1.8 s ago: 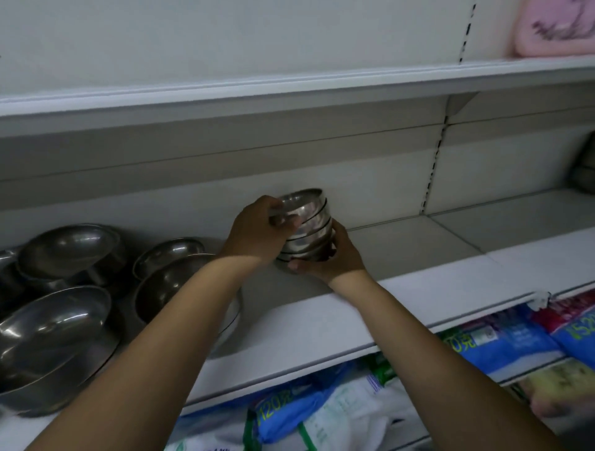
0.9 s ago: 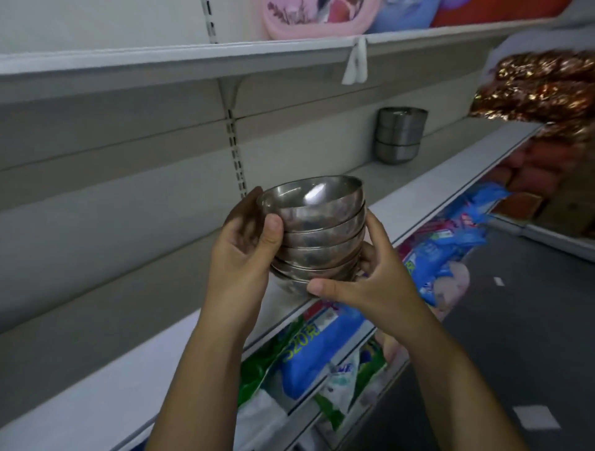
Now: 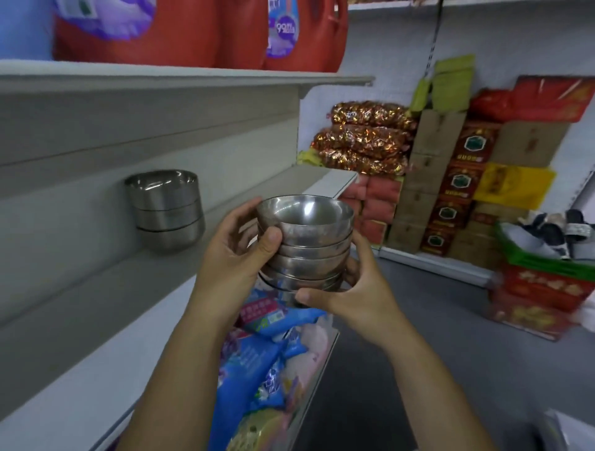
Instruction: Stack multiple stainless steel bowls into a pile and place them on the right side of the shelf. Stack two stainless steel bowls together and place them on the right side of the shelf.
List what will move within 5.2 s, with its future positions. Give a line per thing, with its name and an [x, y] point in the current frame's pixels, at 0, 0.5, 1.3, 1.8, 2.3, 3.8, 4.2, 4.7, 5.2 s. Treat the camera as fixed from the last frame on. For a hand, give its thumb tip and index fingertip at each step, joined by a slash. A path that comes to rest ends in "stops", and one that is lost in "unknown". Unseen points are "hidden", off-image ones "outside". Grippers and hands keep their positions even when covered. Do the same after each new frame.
stack of small steel bowls: [305, 247] [319, 161] [307, 150] [302, 146] [304, 147] hidden hidden hidden hidden
left hand: [277, 234]/[265, 200] [305, 145]/[304, 131] [302, 148]/[294, 139] [296, 147]/[292, 136] [289, 152]/[281, 137] unknown
right hand: [297, 300]/[335, 224] [310, 191]/[335, 156] [307, 169]/[306, 150] [296, 165]/[307, 147] [302, 168]/[310, 147] outside unknown

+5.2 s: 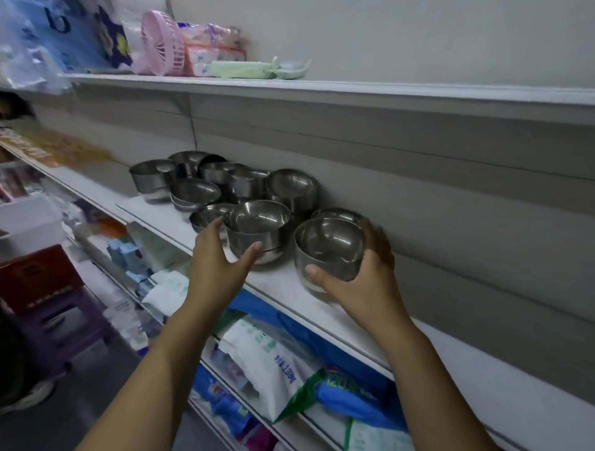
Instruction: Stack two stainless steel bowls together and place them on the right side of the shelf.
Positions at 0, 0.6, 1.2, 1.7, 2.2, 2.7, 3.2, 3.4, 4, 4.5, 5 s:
straight-sided steel bowl: [258, 225] [257, 219] [305, 238] [390, 313] [381, 312] [379, 315] [377, 270] [373, 262] [370, 261] stops
straight-sided steel bowl: [330, 249] [331, 242] [421, 241] [497, 295] [407, 267] [400, 277] [388, 242] [386, 235] stops
straight-sided steel bowl: [294, 197] [294, 197] [294, 197] [294, 197] [294, 197] [294, 197] [294, 197] [294, 197] [301, 201] [304, 196] [332, 201]
small shallow steel bowl: [292, 184] [292, 184] [292, 184] [292, 184] [292, 184] [292, 184] [292, 184] [292, 184] [300, 185] [311, 181] [328, 175]
left hand: [260, 245]/[223, 218] [262, 238]/[241, 205] [290, 270]/[292, 207] [378, 350]/[377, 267] [360, 307]/[353, 255] [338, 266]/[358, 270] [286, 200]/[285, 204] [287, 199]/[286, 195] [291, 192]/[292, 195] [289, 171]/[289, 182] [299, 182]/[296, 182]
right hand: [309, 270]/[362, 221] [294, 247]/[366, 224] [381, 238]/[494, 248] [475, 300]/outside [381, 283]/[463, 240] [357, 307]/[465, 265] [345, 258]/[434, 231] [344, 253]/[432, 229] [351, 257]/[434, 232] [350, 256]/[437, 234] [309, 223]/[390, 196]

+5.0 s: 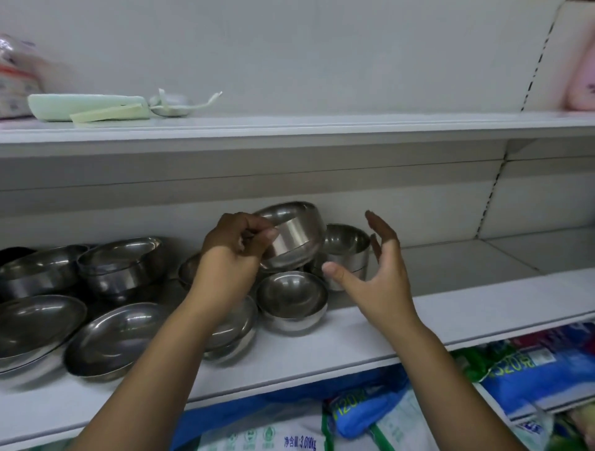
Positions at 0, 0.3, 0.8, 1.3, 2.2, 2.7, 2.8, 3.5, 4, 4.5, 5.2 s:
straight-sided steel bowl: [346, 275] [346, 275] [346, 275] [346, 275] [346, 275] [346, 275] [346, 275] [346, 275] [347, 275] [348, 269] [446, 276]
straight-sided steel bowl: [344, 245] [344, 245] [344, 245] [344, 245] [344, 245] [344, 245] [344, 245] [344, 245] [347, 259] [351, 254] [450, 260]
straight-sided steel bowl: [288, 239] [346, 264] [427, 290] [437, 287] [437, 284] [415, 281] [403, 273] [346, 225] [340, 229] [350, 223] [456, 223]
small shallow steel bowl: [282, 215] [341, 237] [421, 271] [430, 263] [411, 242] [400, 244] [394, 252] [384, 250] stops
left hand: [268, 233]/[268, 234] [326, 263]/[327, 266] [395, 288]/[391, 270] [416, 289]/[387, 268] [454, 301]/[420, 259] [442, 304]/[389, 268] [431, 296]/[379, 263] [364, 231]/[324, 209] [358, 241]/[319, 218] [344, 235]/[326, 201] [445, 240]/[429, 201]
right hand: [328, 269]/[369, 213] [347, 293]/[371, 235] [422, 323]/[455, 272] [450, 299]/[447, 269] [457, 237]/[454, 244] [437, 244]/[435, 260] [425, 250]/[425, 268] [391, 277]/[390, 269] [348, 286]/[355, 255] [353, 283]/[365, 249] [451, 300]/[472, 256]

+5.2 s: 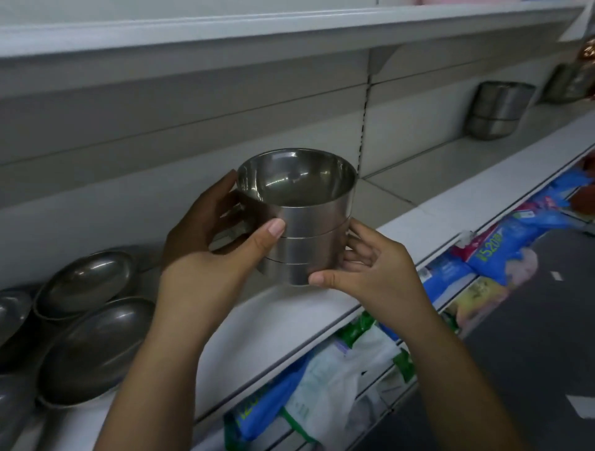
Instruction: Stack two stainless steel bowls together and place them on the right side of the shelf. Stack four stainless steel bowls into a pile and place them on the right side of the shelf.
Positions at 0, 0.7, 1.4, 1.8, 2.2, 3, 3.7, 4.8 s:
straight-sided steel bowl: [299, 269] [592, 214] [558, 142] [532, 137] [506, 133] [489, 134] [493, 131] hidden
straight-sided steel bowl: [299, 247] outside [562, 129] [532, 125] [506, 122] [491, 122] [493, 120] hidden
straight-sided steel bowl: [297, 195] [578, 153] [559, 102] [525, 103] [499, 101] [491, 100] [494, 100] hidden
left hand: [282, 228]/[249, 173] [563, 182]/[520, 136] [546, 118]/[528, 89] [518, 117]/[502, 97] [502, 113]/[482, 91] [480, 129]/[468, 108] [481, 144]/[471, 119] outside
right hand: [316, 288]/[330, 227] [555, 240]/[566, 185] [539, 167]/[554, 131] [515, 155]/[512, 132] [488, 146]/[482, 119] [487, 139]/[485, 120] [503, 148]/[497, 132] [402, 326]/[367, 292]

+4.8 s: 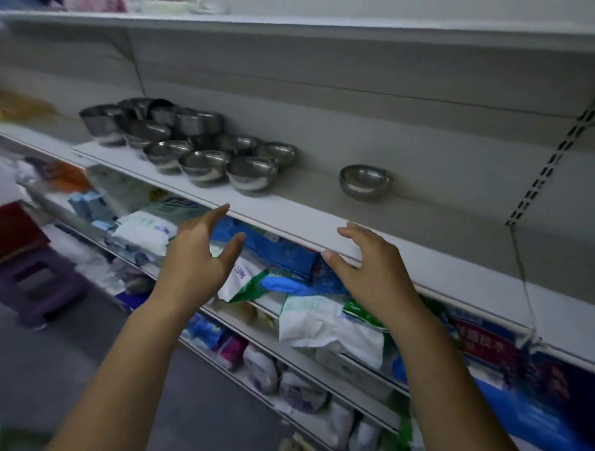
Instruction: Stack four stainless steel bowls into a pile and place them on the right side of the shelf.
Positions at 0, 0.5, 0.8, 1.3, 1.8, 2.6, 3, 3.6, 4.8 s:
small shallow steel bowl: [198, 115] [198, 115] [198, 115] [198, 115] [190, 113] [193, 94] [226, 111] [275, 136] [332, 192]
straight-sided steel bowl: [200, 125] [200, 125] [200, 125] [200, 125] [200, 125] [198, 127] [207, 125] [224, 112] [294, 196]
left hand: [242, 234]/[226, 203] [206, 174]/[187, 153] [194, 161]/[178, 144] [165, 123]/[160, 122] [164, 117]/[165, 109] [180, 115]/[185, 114] [195, 123]/[197, 126] [202, 114]/[205, 112] [271, 198]/[276, 201]
right hand: [326, 251]/[338, 229] [257, 188]/[274, 165] [237, 172]/[254, 147] [199, 134]/[213, 122] [186, 119]/[193, 118] [199, 98]/[196, 94] [230, 120]/[230, 115] [275, 147]/[285, 144] [329, 208]/[349, 200]

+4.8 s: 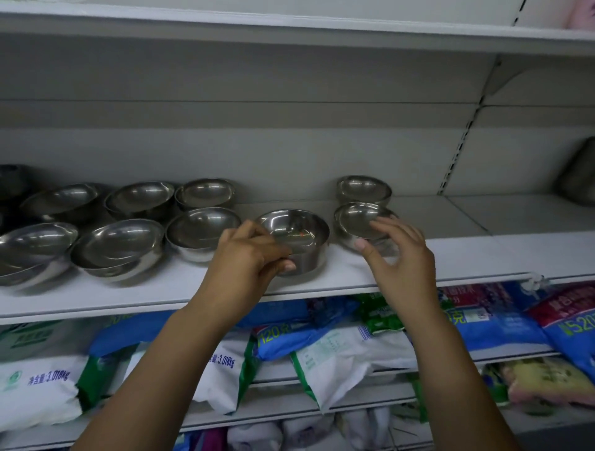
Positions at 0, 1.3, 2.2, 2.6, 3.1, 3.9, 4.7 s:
small shallow steel bowl: [365, 226] [279, 249] hidden hidden hidden hidden hidden
straight-sided steel bowl: [293, 242] [137, 274] outside outside outside outside outside
left hand: [294, 261]/[290, 260] [9, 281]/[113, 264] outside outside outside outside outside
right hand: [357, 242]/[368, 226] [57, 346]/[160, 233] outside outside outside outside outside

